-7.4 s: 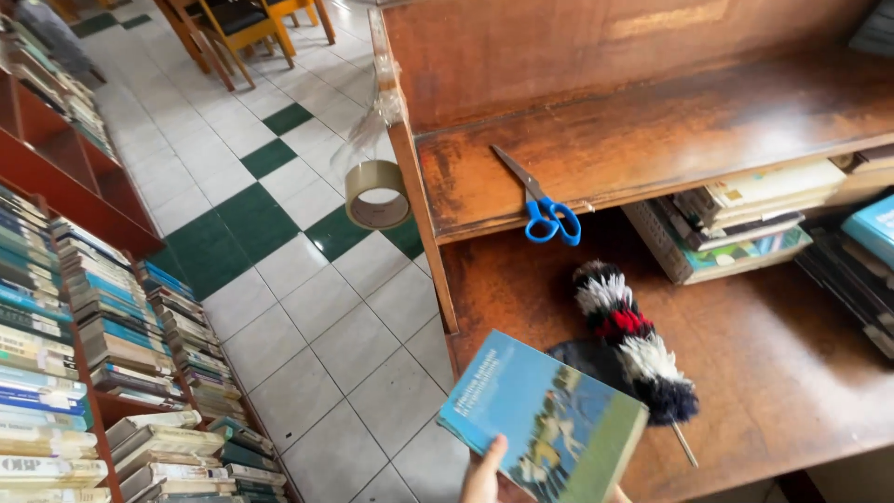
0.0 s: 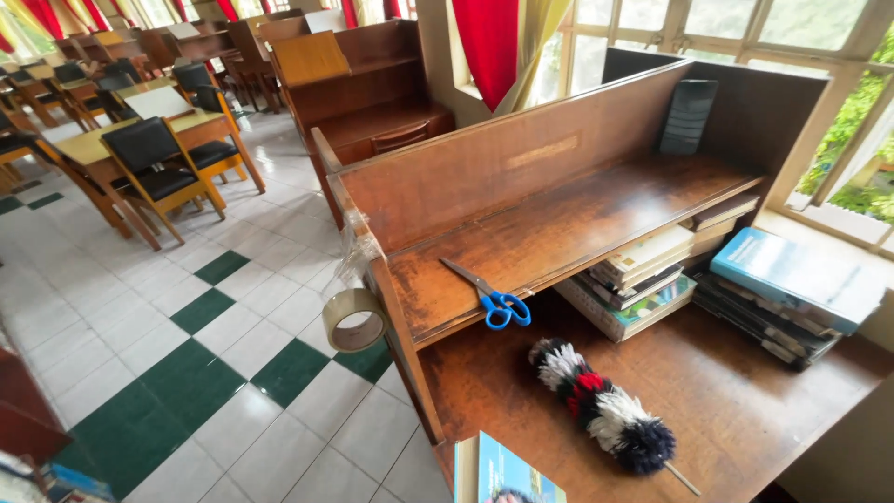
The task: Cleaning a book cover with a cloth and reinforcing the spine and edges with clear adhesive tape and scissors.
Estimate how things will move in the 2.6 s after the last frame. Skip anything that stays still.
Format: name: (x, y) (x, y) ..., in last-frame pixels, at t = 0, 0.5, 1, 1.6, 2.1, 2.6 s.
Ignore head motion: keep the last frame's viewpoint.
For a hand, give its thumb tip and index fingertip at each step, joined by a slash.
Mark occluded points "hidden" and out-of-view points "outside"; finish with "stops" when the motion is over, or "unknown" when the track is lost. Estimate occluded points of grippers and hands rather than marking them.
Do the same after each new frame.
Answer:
blue hardcover book: hidden (537, 489) outside outside outside outside

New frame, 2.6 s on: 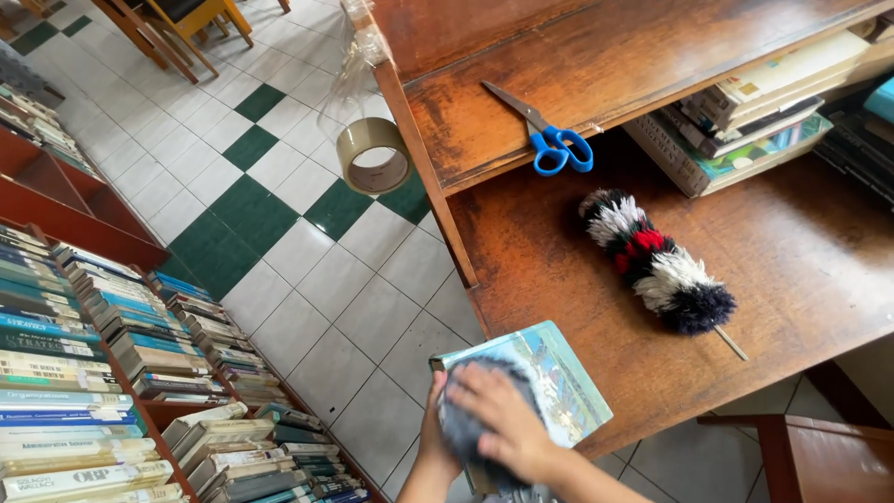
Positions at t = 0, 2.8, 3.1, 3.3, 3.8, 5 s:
blue hardcover book: (528, 398) hidden (558, 401) (571, 403) (590, 403) (594, 386)
round dark gray cloth: (489, 416) (580, 358) (613, 352) (597, 375) (651, 346) (575, 395)
right hand: (486, 432)/(457, 387) (564, 394)/(563, 349) (603, 376)/(589, 337) (586, 380)/(564, 349) (621, 318)/(622, 321) (538, 395)/(559, 384)

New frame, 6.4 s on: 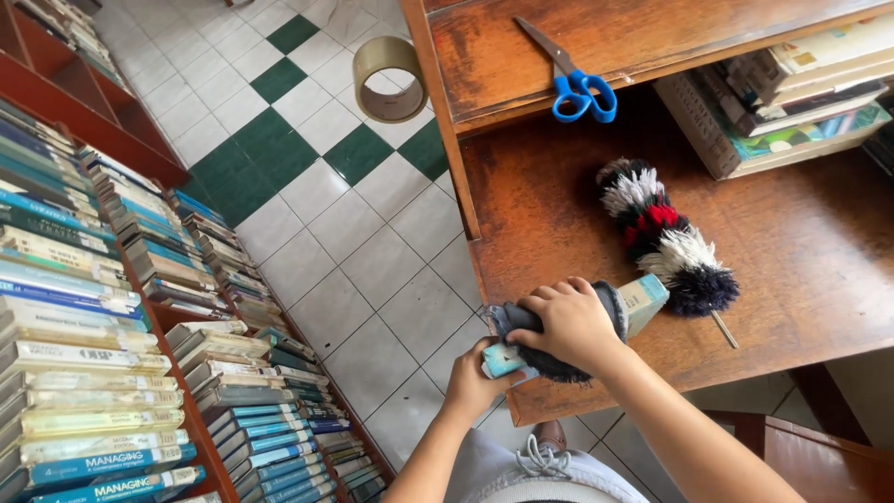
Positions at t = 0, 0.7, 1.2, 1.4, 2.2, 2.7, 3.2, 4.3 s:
blue hardcover book: (576, 331) (582, 364) (603, 401) (606, 401) (594, 404) (585, 407) (592, 405) (582, 343)
round dark gray cloth: (559, 333) (648, 339) (566, 372) (554, 427) (566, 357) (613, 360) (570, 369) (787, 272)
left hand: (526, 376)/(505, 346) (538, 409)/(529, 364) (529, 434)/(527, 413) (516, 441)/(525, 423) (515, 436)/(539, 427) (508, 435)/(535, 425) (521, 444)/(535, 426) (522, 394)/(505, 353)
right hand: (506, 338)/(521, 307) (601, 325)/(630, 335) (538, 388)/(520, 353) (543, 454)/(505, 418) (538, 367)/(523, 337) (573, 380)/(565, 343) (538, 391)/(526, 356) (755, 280)/(776, 230)

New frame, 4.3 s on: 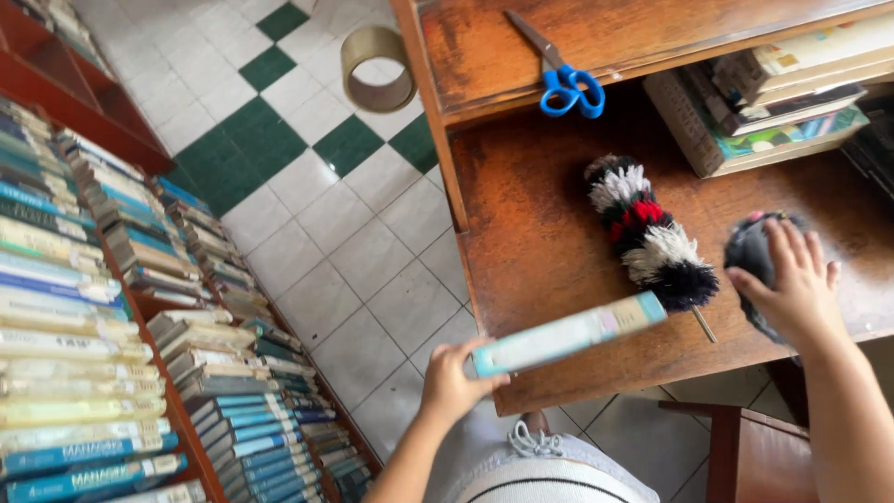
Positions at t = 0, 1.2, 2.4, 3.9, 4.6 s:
blue hardcover book: (566, 335) (537, 312) (530, 305) stops
round dark gray cloth: (765, 268) (729, 261) stops
blue-handled scissors: (560, 70) (560, 70) (565, 81) (488, 142) (427, 78)
piece of clear tape: hidden hidden outside (384, 9) (383, 11)
left hand: (506, 385)/(491, 345) (470, 322)/(448, 302) outside/(351, 2) (371, 27)/(377, 27) (374, 26)/(380, 29)
right hand: (735, 276)/(756, 227) (547, 300)/(543, 266) (579, 110)/(608, 126) (533, 205)/(557, 208) (493, 145)/(519, 154)

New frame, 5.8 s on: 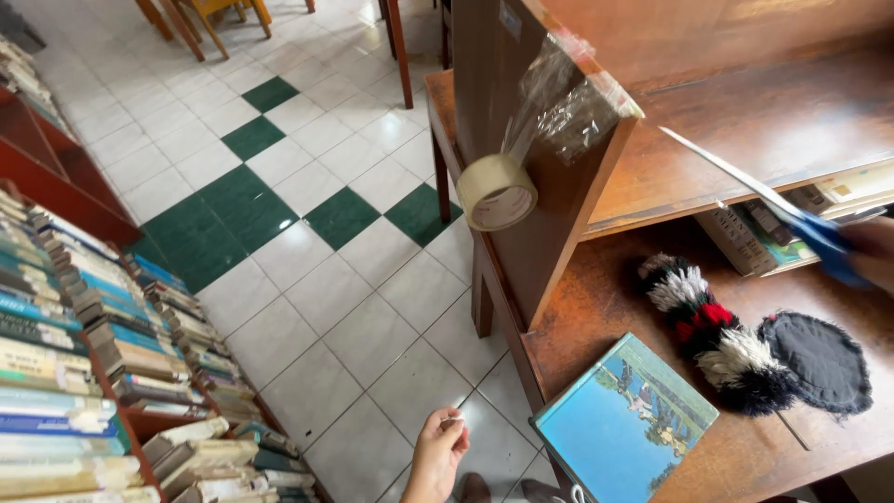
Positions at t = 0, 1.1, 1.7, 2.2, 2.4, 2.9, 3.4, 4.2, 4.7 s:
blue hardcover book: (624, 419) (621, 425) (667, 425) (690, 440) (694, 441) stops
blue-handled scissors: (793, 217) (748, 220) (748, 220) (748, 220) (748, 220) (748, 220) (748, 220) (748, 220) hidden
piece of clear tape: (454, 421) (646, 406) (695, 454) (627, 450) (593, 439) (605, 444) (607, 446) (595, 445) (595, 448)
left hand: (460, 421)/(459, 415) (540, 426)/(507, 420) (595, 452)/(575, 412) (604, 464)/(594, 420) (595, 466)/(589, 422) (601, 458)/(584, 494) (608, 464)/(618, 479) stops
right hand: (814, 273)/(828, 230) (646, 418)/(646, 411) (701, 449)/(701, 447) (622, 436)/(620, 431) (610, 432)/(608, 428) (605, 429)/(610, 428) (601, 432)/(606, 431) (593, 430)/(594, 429) (596, 429)/(593, 429)

